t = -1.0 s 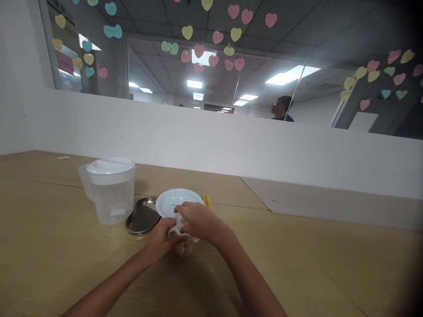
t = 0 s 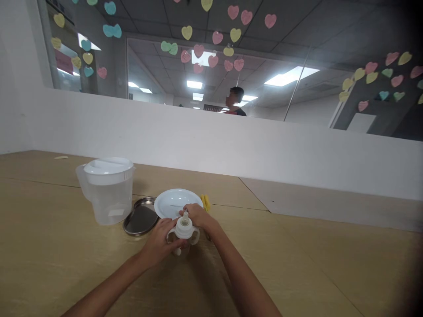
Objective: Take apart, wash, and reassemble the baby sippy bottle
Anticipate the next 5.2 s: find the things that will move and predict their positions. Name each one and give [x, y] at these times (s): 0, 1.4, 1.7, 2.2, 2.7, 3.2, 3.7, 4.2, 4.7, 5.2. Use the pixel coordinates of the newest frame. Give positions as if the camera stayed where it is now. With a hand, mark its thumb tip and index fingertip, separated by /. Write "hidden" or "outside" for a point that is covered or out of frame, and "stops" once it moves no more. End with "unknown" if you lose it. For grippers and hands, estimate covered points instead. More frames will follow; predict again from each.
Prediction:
white screw collar ring: [184, 225] [184, 228] [184, 227] [194, 194] [188, 196] [181, 206] [196, 196] [195, 198] [187, 188] [185, 188]
clear silicone nipple: [185, 220] hidden [186, 220] [197, 188] [191, 191] [183, 201] [200, 191] [198, 192] [193, 186] [193, 189]
left hand: [185, 240]/[184, 221] [184, 238]/[185, 221] [184, 239]/[185, 217] [185, 240]/[181, 212] [183, 237]/[182, 212] [176, 226]/[181, 218] [175, 207]/[178, 216] [196, 207]/[192, 198] [190, 195]/[191, 183] [189, 196]/[193, 187]

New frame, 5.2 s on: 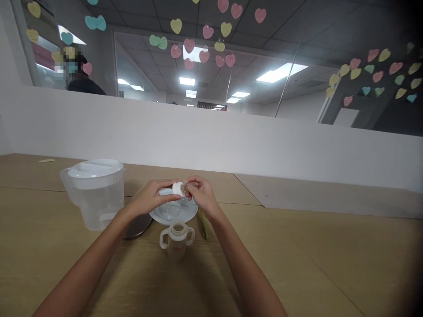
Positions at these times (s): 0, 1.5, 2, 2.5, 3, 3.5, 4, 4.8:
clear plastic pitcher with white lid: [98, 195] [98, 195] [113, 186] [122, 181] [133, 189] [132, 188] [131, 188] [149, 201]
white screw collar ring: [178, 188] [163, 212] stops
clear silicone nipple: [186, 189] [181, 203] [170, 201] stops
left hand: [181, 196]/[186, 187] [157, 178]/[158, 169] unknown
right hand: [185, 187]/[185, 184] [184, 205]/[179, 203] [190, 187]/[184, 187] [190, 186]/[185, 187] [187, 191]/[181, 192] [186, 192]/[182, 195] [188, 191]/[183, 194] [193, 188]/[187, 191]

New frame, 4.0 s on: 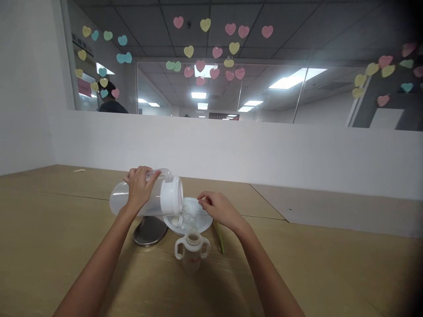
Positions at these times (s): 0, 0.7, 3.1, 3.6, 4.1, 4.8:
clear plastic pitcher with white lid: [149, 195] [166, 208] [119, 203] stops
yellow sponge brush with green handle: [219, 235] [219, 235] [219, 235] [219, 235] [233, 197] [217, 171]
left hand: [158, 172]/[154, 174] [171, 175]/[169, 178] [63, 173]/[54, 165] [189, 206]/[187, 213] [187, 207]/[188, 210] [188, 193]/[189, 192]
right hand: [202, 200]/[197, 203] [207, 197]/[201, 200] [206, 204]/[203, 202] [221, 230]/[223, 229] [235, 225]/[233, 229] [224, 224]/[218, 226]

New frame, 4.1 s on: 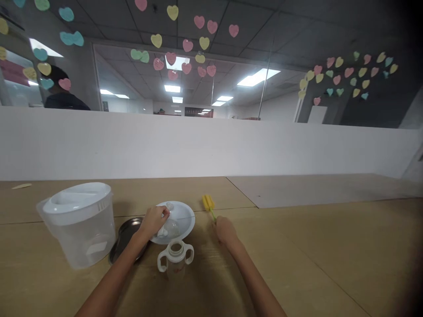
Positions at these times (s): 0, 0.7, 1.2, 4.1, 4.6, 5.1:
yellow sponge brush with green handle: [211, 212] [194, 198] [191, 205] [217, 167] [207, 170] [193, 173]
thin straw with white disc and weight: hidden [167, 196] [159, 202] [199, 197] [193, 202] [181, 211]
left hand: [168, 213]/[170, 215] [168, 200]/[168, 198] [161, 202]/[165, 200] unknown
right hand: [216, 221]/[214, 225] [206, 224]/[200, 227] [201, 228]/[196, 231] [192, 183]/[191, 184] [187, 187]/[185, 189] [178, 192]/[177, 194]

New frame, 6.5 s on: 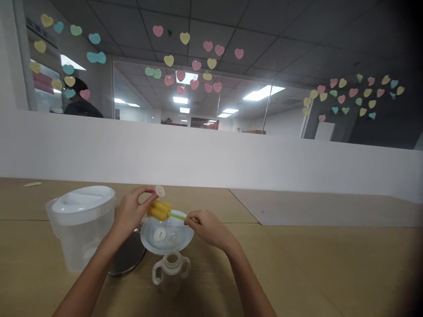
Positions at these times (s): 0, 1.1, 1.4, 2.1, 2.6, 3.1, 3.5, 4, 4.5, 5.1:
yellow sponge brush with green handle: [170, 214] [182, 202] [183, 203] [182, 202] [186, 198] [171, 203] [168, 200] [185, 189] [182, 192] [182, 192]
clear plastic bottle cap: [171, 237] [171, 237] [171, 237] [172, 234] [161, 196] [152, 193] [151, 193] [138, 201] [134, 236] [134, 238]
thin straw with white disc and weight: [153, 198] [123, 254] stops
left hand: [158, 193]/[157, 191] [133, 235]/[137, 228] [166, 225]/[170, 215] [166, 239]/[174, 229] [155, 192]/[159, 187] [140, 181]/[154, 179] [151, 189]/[154, 174] [137, 203]/[142, 192] [134, 239]/[140, 223] [170, 242]/[179, 238]
right hand: [188, 217]/[186, 225] [199, 208]/[194, 217] [199, 209]/[194, 218] [199, 210]/[195, 218] [202, 206]/[199, 215] [189, 212]/[186, 223] [186, 208]/[181, 220] [199, 198]/[195, 207] stops

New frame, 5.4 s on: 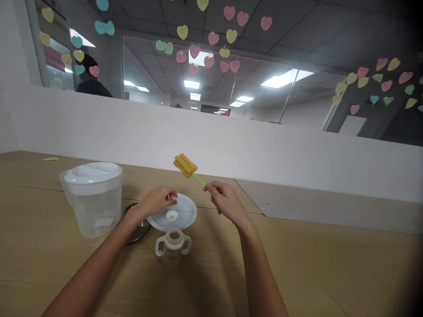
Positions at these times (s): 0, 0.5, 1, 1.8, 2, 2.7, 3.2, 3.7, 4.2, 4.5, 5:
yellow sponge brush with green handle: [194, 174] [179, 185] [187, 177] [188, 178] [189, 178] [192, 175] [194, 169] [181, 181] [187, 175] stops
white screw collar ring: [172, 215] [172, 215] [172, 215] [172, 215] [172, 215] [169, 185] [158, 166] [153, 176] [142, 189] [132, 216] [136, 227]
clear silicone nipple: [171, 197] [162, 173] [139, 201] [138, 226] [138, 226] [138, 226] [138, 226] [138, 226] [138, 226] [138, 226] hidden
left hand: [175, 201]/[176, 200] [162, 175]/[162, 172] [142, 201]/[141, 201] unknown
right hand: [207, 185]/[202, 193] [195, 193]/[191, 202] [201, 188]/[195, 194] [203, 189]/[197, 195] [204, 189]/[198, 194] [205, 186]/[199, 193] [205, 182]/[200, 188] [201, 192]/[195, 200] [204, 185]/[199, 192] stops

